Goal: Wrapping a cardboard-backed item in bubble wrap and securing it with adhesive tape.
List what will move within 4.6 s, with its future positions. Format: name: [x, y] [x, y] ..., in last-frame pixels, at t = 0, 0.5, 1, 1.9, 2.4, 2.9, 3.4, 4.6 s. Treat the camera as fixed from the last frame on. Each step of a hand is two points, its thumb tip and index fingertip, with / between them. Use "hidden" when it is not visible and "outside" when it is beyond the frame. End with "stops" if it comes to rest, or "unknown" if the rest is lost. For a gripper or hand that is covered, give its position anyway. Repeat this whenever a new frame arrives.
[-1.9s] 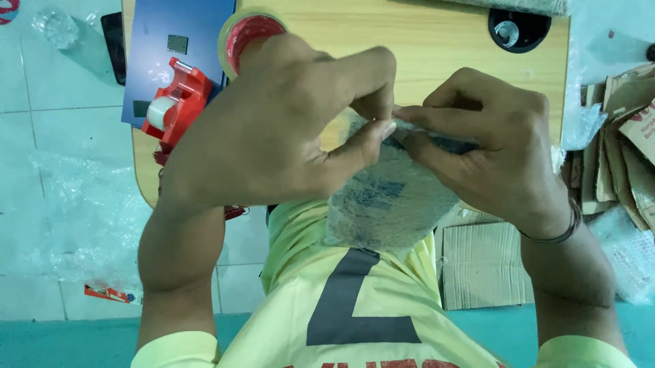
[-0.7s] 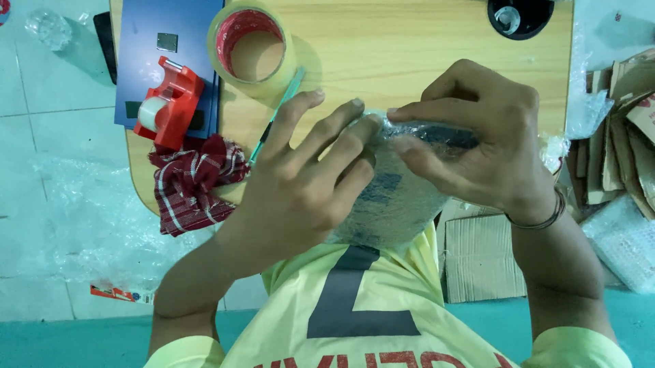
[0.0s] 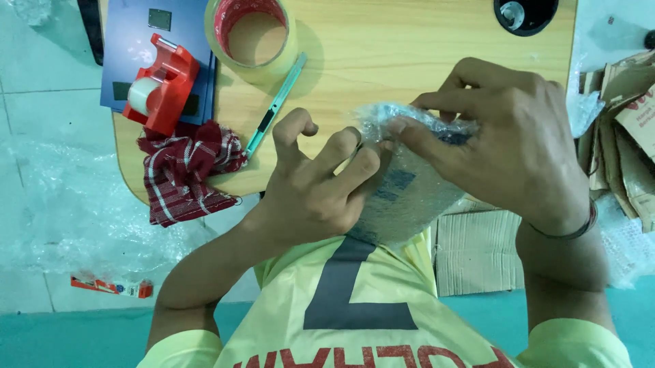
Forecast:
red tape dispenser: [161, 87] [161, 87] [161, 87] [161, 87] [161, 87] [172, 95] [311, 154] [321, 172]
left hand: [370, 146]/[373, 154] [353, 180]/[369, 143] [382, 187]/[389, 132] [300, 186]/[290, 159] [217, 123]/[187, 98] [205, 112]/[156, 77] [328, 170]/[314, 136] [323, 196]/[314, 145]
right hand: [397, 125]/[424, 110] [404, 121]/[421, 100] [400, 120]/[413, 98] [420, 133]/[428, 111] [408, 127]/[432, 87] [428, 123]/[459, 42] [330, 179]/[341, 129] [410, 159]/[413, 159]

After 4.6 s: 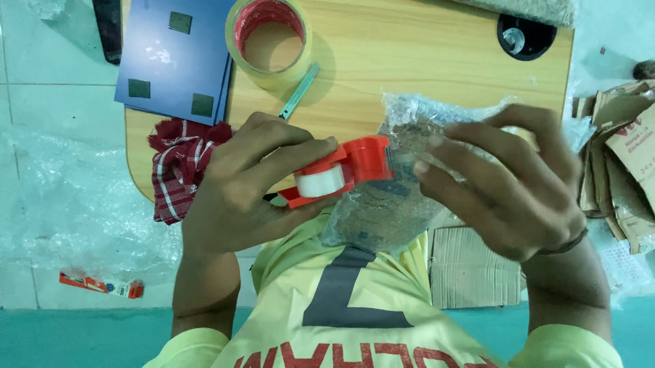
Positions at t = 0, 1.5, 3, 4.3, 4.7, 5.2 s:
red tape dispenser: [336, 174] [346, 188] [349, 191] [357, 207] [354, 209] [346, 212]
left hand: [334, 198]/[330, 148] [342, 211]/[346, 173] [343, 212]/[354, 177] [353, 226]/[358, 192] [342, 232]/[354, 197] [344, 223]/[347, 192]
right hand: [420, 165]/[423, 165] [421, 201]/[404, 143] [419, 208]/[409, 182] [421, 223]/[424, 214] [419, 225]/[419, 214] [429, 228]/[431, 220]

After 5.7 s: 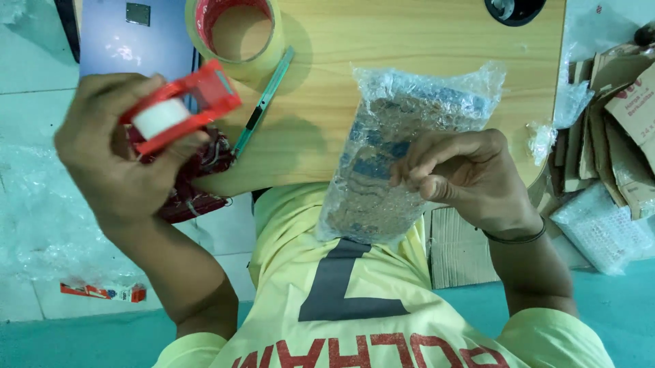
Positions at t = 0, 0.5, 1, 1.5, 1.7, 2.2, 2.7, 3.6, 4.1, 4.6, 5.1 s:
bubble-wrapped cardboard package: [401, 153] [401, 153] [401, 153] [401, 153] [401, 153] [400, 173] [399, 175] [398, 185] [398, 184] [399, 186] [392, 197]
red tape dispenser: [179, 109] [107, 88] stops
left hand: [218, 133]/[158, 80] [139, 102]/[81, 71] [367, 198]/[350, 177] [397, 168]/[401, 172] [401, 68]/[395, 66] [490, 69]/[493, 60] [447, 112]/[461, 107] [439, 146]/[437, 140] [434, 156]/[434, 161] [436, 207]/[426, 164] [355, 245]/[345, 225]
right hand: [421, 195]/[417, 176] [444, 191]/[474, 62] [462, 163]/[459, 67] [519, 155]/[534, 82] [496, 112]/[524, 58] [467, 114]/[476, 91] [468, 127]/[481, 76] [453, 137]/[455, 111] [452, 127]/[448, 117] [446, 147]/[452, 126] [415, 194]/[451, 153]

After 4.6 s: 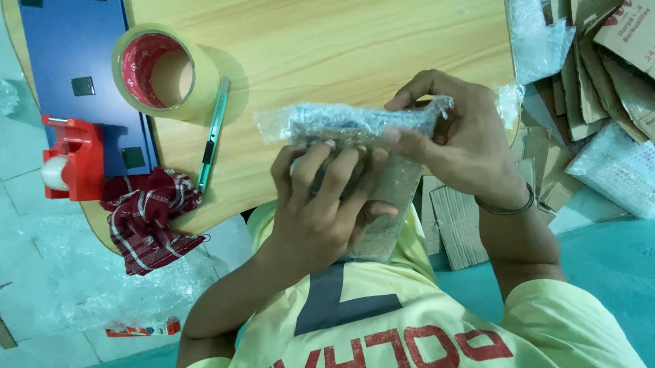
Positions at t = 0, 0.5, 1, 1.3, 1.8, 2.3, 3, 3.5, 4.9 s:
bubble-wrapped cardboard package: [363, 182] [355, 195] [356, 195] [357, 193] [360, 198] [355, 197] [355, 198] [353, 202] [346, 192]
left hand: [394, 199]/[375, 157] [315, 254]/[304, 236] [226, 213]/[241, 129] [283, 166]/[283, 139] [276, 177]/[288, 152] [254, 163]/[271, 144] [286, 193]/[259, 156] [260, 188]/[261, 173] [270, 167]/[284, 148]
right hand: [388, 137]/[394, 112] [367, 192]/[392, 143] [377, 208]/[400, 137] [385, 207]/[408, 135] [404, 211]/[421, 150] [405, 203]/[423, 140] [404, 206]/[419, 142] [404, 209]/[416, 146] [400, 187]/[409, 127]

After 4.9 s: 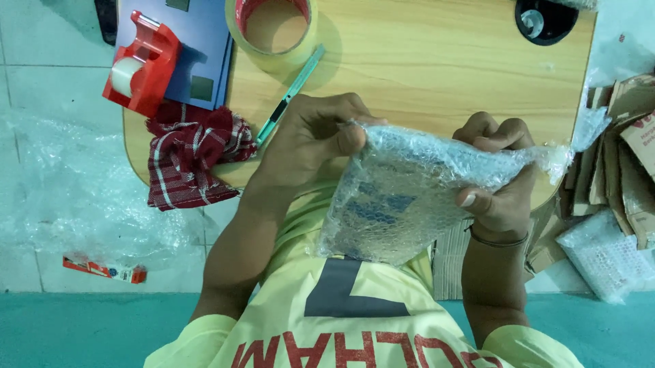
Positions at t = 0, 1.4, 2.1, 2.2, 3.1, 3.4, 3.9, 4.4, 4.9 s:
bubble-wrapped cardboard package: [411, 189] [447, 132] [527, 44] [562, 19] outside outside outside stops
left hand: [363, 140]/[379, 128] [397, 182]/[406, 129] [463, 108]/[459, 45] [489, 54]/[488, 6] outside outside outside outside outside
right hand: [461, 200]/[487, 149] [492, 154]/[510, 93] [613, 76]/[587, 56] [647, 63]/[592, 55] outside outside outside [652, 1]/[643, 7] [622, 43]/[609, 43]

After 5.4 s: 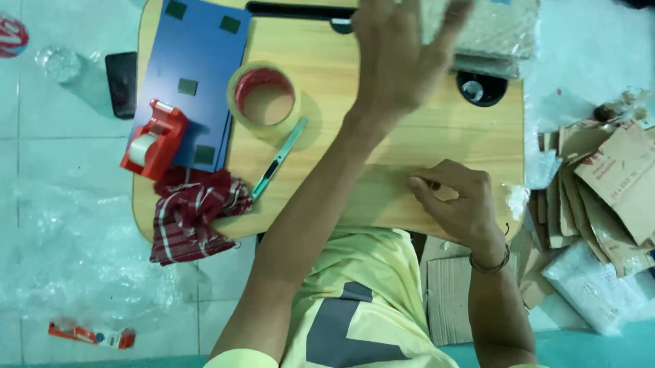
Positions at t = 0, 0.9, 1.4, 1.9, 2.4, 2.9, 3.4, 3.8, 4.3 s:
loose clear bubble wrap sheet: [92, 261] [92, 261] [92, 261] [95, 256] [81, 275] [66, 276] [100, 289] [86, 272] [98, 275]
left hand: [463, 6]/outside outside [73, 277]/[25, 306] [100, 286]/[63, 319] [101, 293]/[98, 301] [36, 315]/[34, 322] [97, 243]/[76, 250] [142, 245]/[124, 237] [131, 250]/[122, 244]
right hand: [412, 185]/[413, 176] [239, 312]/[223, 311] [184, 322]/[168, 331] [170, 325]/[135, 304] [160, 304]/[147, 283] [174, 256]/[140, 253] [171, 257]/[143, 242] [160, 284]/[135, 285] [149, 286]/[114, 285]

